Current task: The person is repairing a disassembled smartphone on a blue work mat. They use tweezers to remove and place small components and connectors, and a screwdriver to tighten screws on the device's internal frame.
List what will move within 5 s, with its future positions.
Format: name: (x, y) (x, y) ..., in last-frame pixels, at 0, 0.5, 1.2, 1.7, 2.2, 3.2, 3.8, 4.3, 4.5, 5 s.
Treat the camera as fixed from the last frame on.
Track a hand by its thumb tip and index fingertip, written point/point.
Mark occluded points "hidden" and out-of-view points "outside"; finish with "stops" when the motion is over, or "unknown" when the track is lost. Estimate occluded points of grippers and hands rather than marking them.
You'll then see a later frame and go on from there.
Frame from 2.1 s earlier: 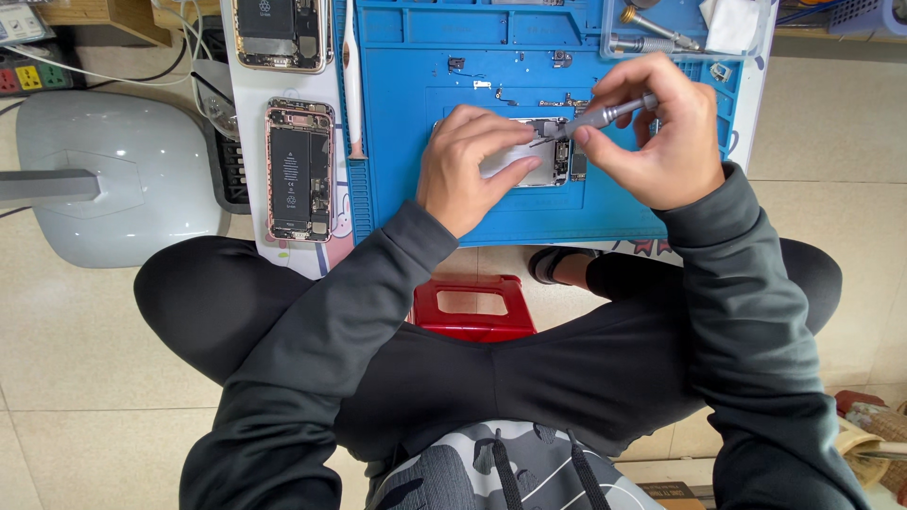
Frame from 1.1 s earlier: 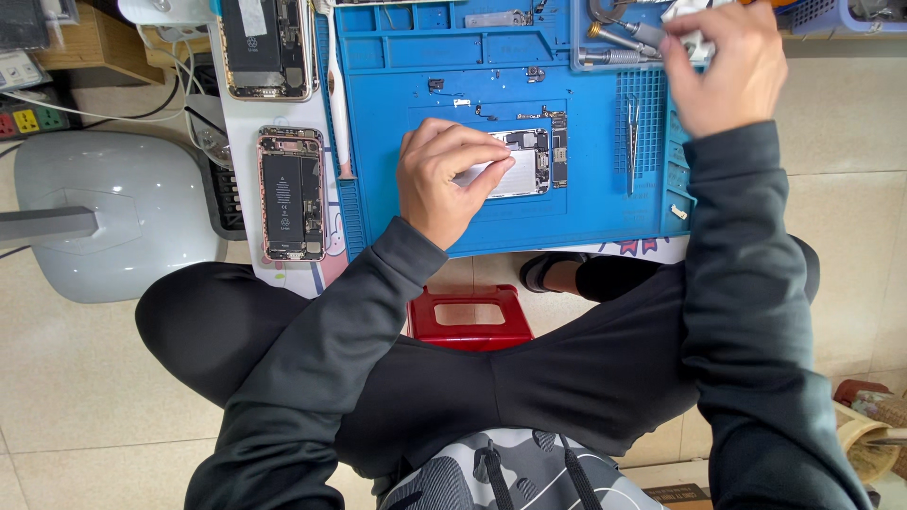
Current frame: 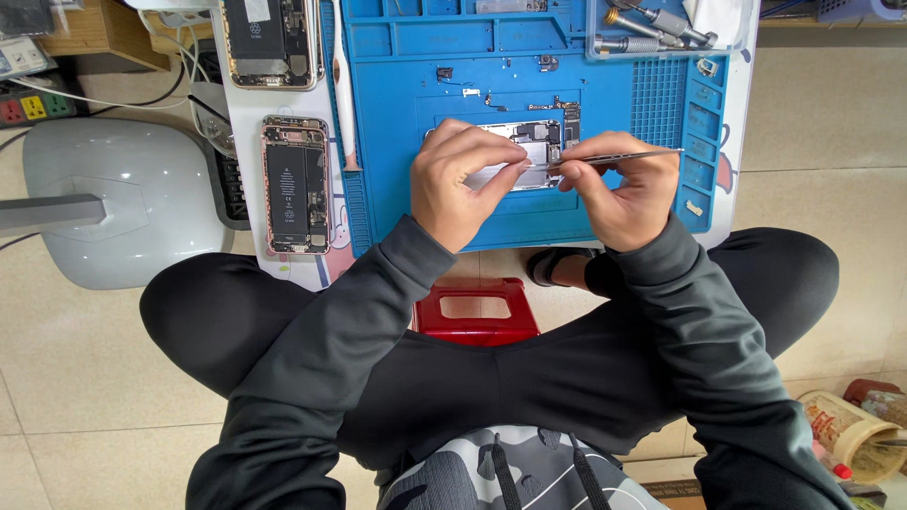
grey precision screwdriver: (672, 24) (672, 24) (672, 24) (672, 24) (672, 24) (672, 24) (672, 24) (680, 17) (695, 16) (588, 116)
curved metal tweezers: (612, 157) (603, 157) (684, 83) (676, 81) (682, 98) (597, 130) (674, 142) (668, 121) stops
left hand: (522, 160)/(525, 157) (522, 163)/(526, 160) (529, 190)/(521, 143) (529, 188)/(511, 146) (520, 151)/(509, 148) (525, 158)/(521, 143) stops
right hand: (564, 161)/(564, 155) (553, 156)/(555, 158) (650, 71)/(641, 90) (651, 70)/(644, 92) (647, 79)/(640, 70) (550, 194)/(575, 100) (641, 142)/(651, 125) (674, 16)/(691, 6) (692, 21)/(707, 7) (570, 118)/(579, 110)

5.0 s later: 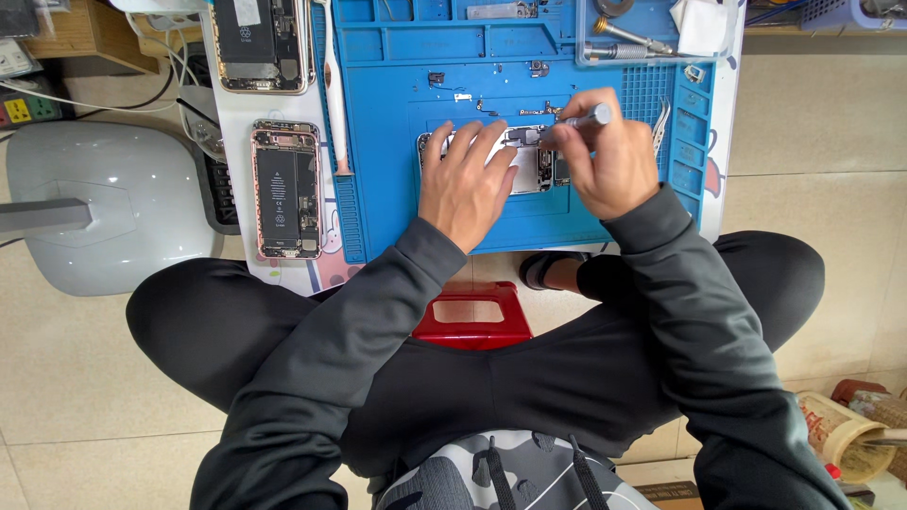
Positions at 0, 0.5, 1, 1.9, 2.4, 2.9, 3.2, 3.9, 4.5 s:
grey precision screwdriver: (578, 122) (557, 130) (552, 137) (534, 137) (537, 139) (542, 138) (551, 131) (695, 14) (667, 30)
curved metal tweezers: (660, 130) (660, 130) (660, 130) (660, 130) (660, 130) (660, 130) hidden hidden (656, 151)
right hand: (560, 124)/(569, 115) (539, 136)/(545, 125) (529, 136)/(539, 131) (552, 124)/(542, 117) (549, 130)/(539, 114) (529, 127)/(538, 115) (546, 124)/(551, 111) (680, 16)/outside (658, 118)/(682, 102)

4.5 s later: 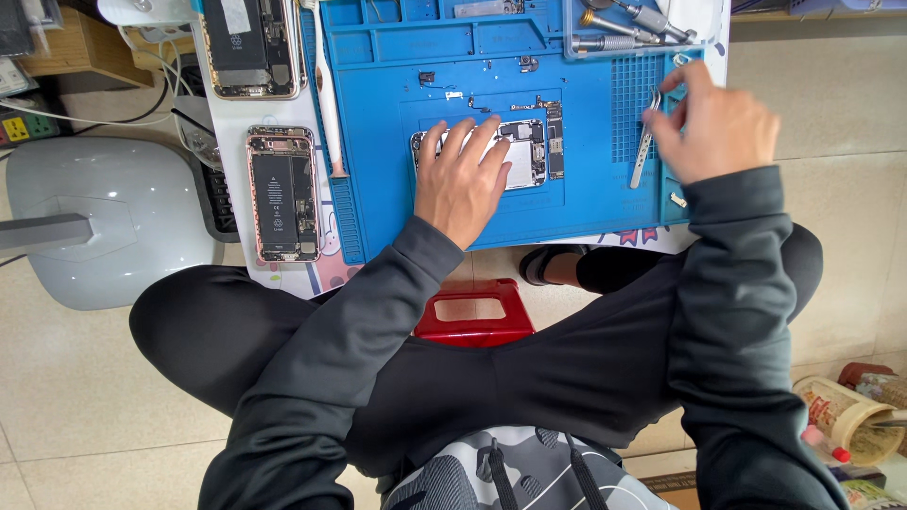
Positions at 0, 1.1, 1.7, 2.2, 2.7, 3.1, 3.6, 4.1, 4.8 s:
curved metal tweezers: (646, 140) (573, 130) (557, 134) (555, 134) (559, 134) (570, 133) (603, 120) (591, 150) (582, 150)
right hand: (649, 109)/(672, 91) (539, 135)/(539, 132) (536, 137)/(534, 134) (535, 136)/(532, 135) (536, 133)/(532, 133) (541, 140)/(535, 145) (558, 133)/(549, 137) (536, 148)/(532, 154) (535, 148)/(532, 156)

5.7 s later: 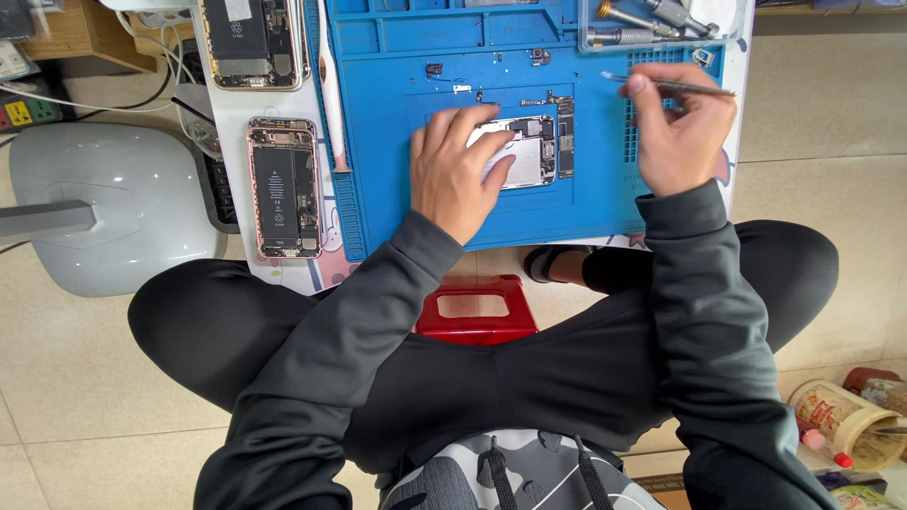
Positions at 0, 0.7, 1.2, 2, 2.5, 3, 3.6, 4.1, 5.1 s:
curved metal tweezers: (672, 85) (654, 82) (609, 117) (556, 143) (558, 140) (555, 142) (543, 157) (538, 156) (563, 150)
right hand: (637, 73)/(633, 70) (621, 73)/(617, 74) (579, 107)/(574, 103) (534, 141)/(528, 137) (536, 138)/(526, 146) (533, 138)/(526, 135) (525, 151)/(525, 148) (522, 151)/(523, 150) (544, 146)/(540, 149)

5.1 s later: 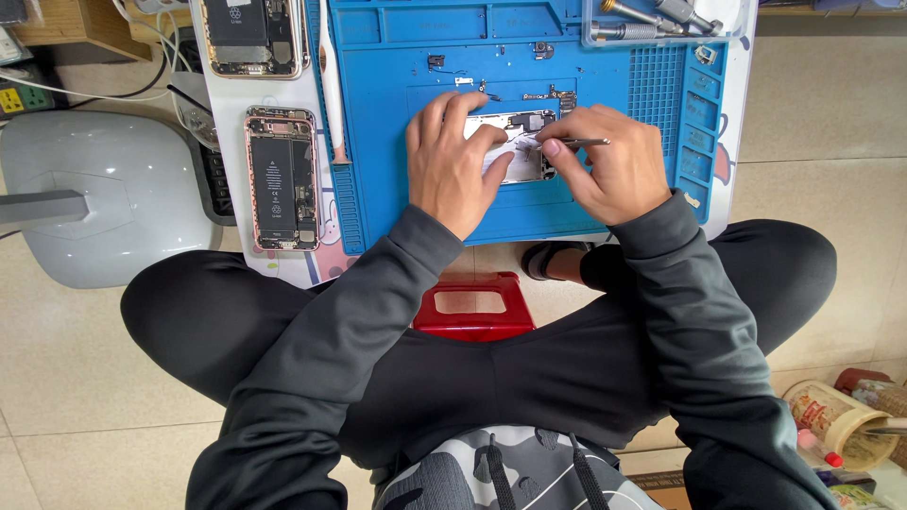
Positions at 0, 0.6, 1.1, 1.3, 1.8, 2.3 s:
curved metal tweezers: (567, 143) (554, 154) (585, 138) (715, 74) (757, 42) (796, 49)
left hand: (508, 152)/(499, 141) (508, 153)/(503, 141) (508, 153)/(504, 139) (507, 151)/(516, 130) (507, 149)/(522, 134) (541, 190)/(525, 131)
right hand: (548, 138)/(544, 143) (541, 151)/(540, 151) (566, 135)/(550, 137) (693, 61)/(659, 77) (755, 38)/(736, 43) (776, 45)/(751, 45)

